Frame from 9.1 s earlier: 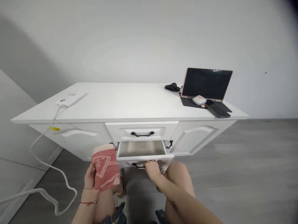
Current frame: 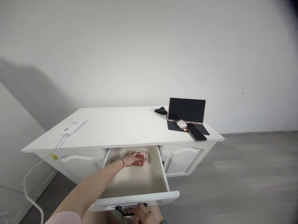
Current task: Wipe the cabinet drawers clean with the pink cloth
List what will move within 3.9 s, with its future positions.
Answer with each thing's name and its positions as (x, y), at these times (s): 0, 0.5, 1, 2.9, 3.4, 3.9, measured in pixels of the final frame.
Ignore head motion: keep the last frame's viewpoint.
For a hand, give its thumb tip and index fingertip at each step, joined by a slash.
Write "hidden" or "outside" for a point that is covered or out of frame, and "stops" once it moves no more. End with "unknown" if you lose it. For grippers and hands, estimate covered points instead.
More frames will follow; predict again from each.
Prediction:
pink patterned cloth: (139, 159) (135, 160) (131, 161) (127, 167) (121, 188) (91, 187)

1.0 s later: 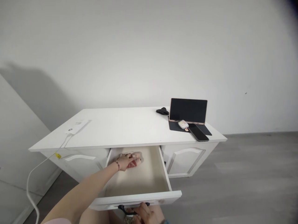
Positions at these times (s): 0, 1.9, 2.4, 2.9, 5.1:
pink patterned cloth: (133, 161) (129, 167) (123, 187) (95, 185) (141, 205)
white drawer with black handle: hidden (135, 200) hidden hidden (134, 193)
left hand: (125, 171)/(135, 160) (120, 174)/(129, 165) (117, 195)/(125, 195) (90, 190)/(90, 160) (142, 218)/(147, 214)

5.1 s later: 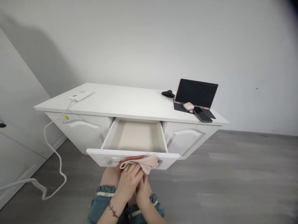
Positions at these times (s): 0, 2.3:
pink patterned cloth: (141, 163) (117, 170)
left hand: (141, 172)/(145, 170) (121, 166)/(118, 166)
right hand: (135, 174)/(133, 165) (136, 174)/(132, 173)

